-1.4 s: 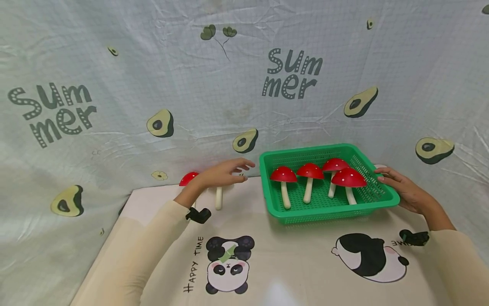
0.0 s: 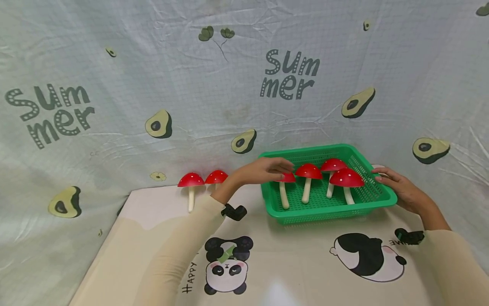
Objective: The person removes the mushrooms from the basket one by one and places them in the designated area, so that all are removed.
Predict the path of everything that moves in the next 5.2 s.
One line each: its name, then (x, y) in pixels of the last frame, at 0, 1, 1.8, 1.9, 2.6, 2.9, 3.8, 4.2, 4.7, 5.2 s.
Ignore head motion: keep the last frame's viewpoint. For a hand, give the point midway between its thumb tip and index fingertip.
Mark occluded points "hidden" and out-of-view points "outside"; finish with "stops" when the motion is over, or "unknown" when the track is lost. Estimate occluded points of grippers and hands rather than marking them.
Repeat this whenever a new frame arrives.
red-capped toy mushroom: (346, 184) (346, 184) (346, 184) (346, 184) (346, 184) (346, 184) (341, 185) (338, 185) (331, 177) (307, 172)
left hand: (285, 173) (308, 174) (325, 175) (327, 175) (334, 174) (338, 174) (335, 179) (333, 178) (325, 170) (307, 164)

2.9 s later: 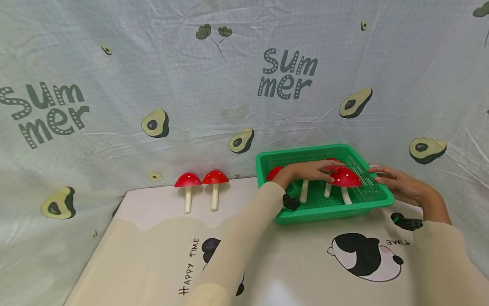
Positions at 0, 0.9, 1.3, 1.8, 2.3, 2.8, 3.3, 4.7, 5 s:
red-capped toy mushroom: (345, 183) (339, 185) (336, 185) (329, 177) (305, 172) (288, 181) (276, 184) (242, 195) (236, 194)
left hand: (336, 174) (333, 179) (331, 178) (323, 170) (305, 164) (287, 173) (267, 177) (240, 185) (235, 188)

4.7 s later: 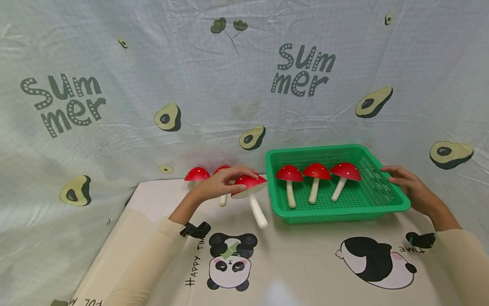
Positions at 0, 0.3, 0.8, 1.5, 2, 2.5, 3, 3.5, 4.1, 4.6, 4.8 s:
red-capped toy mushroom: (251, 193) (244, 192) (239, 190) (241, 180) (245, 182) stops
left hand: (248, 184) (243, 185) (239, 183) (240, 170) (244, 173) (246, 175) (249, 173) (254, 176) stops

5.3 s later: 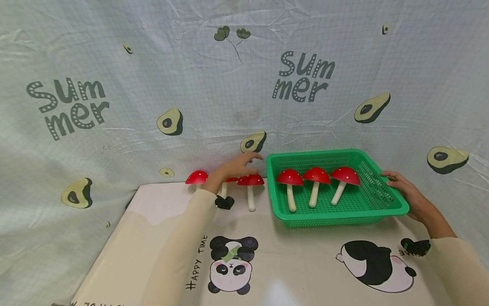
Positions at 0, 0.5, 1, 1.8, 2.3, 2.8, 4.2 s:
red-capped toy mushroom: (290, 184) (290, 184) (290, 184) (290, 184) (290, 184) (291, 184) (288, 169)
left hand: (258, 165) (263, 159) (272, 163) (296, 167) (298, 173) (297, 177) (290, 162)

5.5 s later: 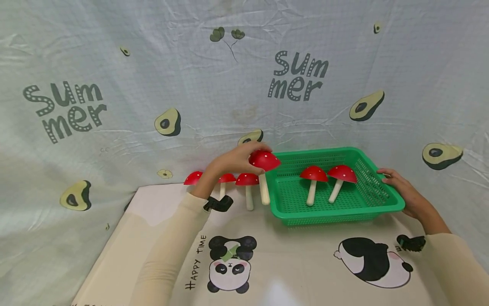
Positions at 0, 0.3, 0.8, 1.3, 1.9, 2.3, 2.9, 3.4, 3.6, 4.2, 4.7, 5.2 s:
red-capped toy mushroom: (264, 169) (255, 173) (238, 184) (220, 191) (211, 197) (201, 203) (188, 211) (185, 217) (185, 217) (185, 221) stops
left hand: (264, 162) (254, 166) (237, 177) (221, 186) (212, 192) (202, 198) (190, 205) (187, 212) (187, 213) (186, 215) stops

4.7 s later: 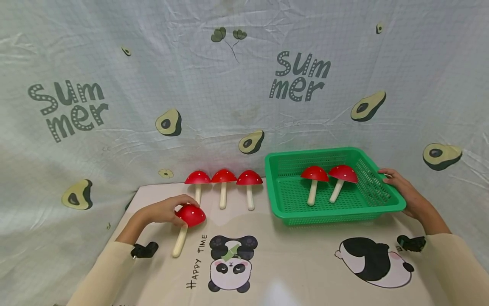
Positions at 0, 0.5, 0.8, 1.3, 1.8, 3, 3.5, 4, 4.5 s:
left hand: (190, 217) (191, 216) (192, 212) (203, 202) (221, 196) (262, 178) (276, 175) (288, 172) (298, 173)

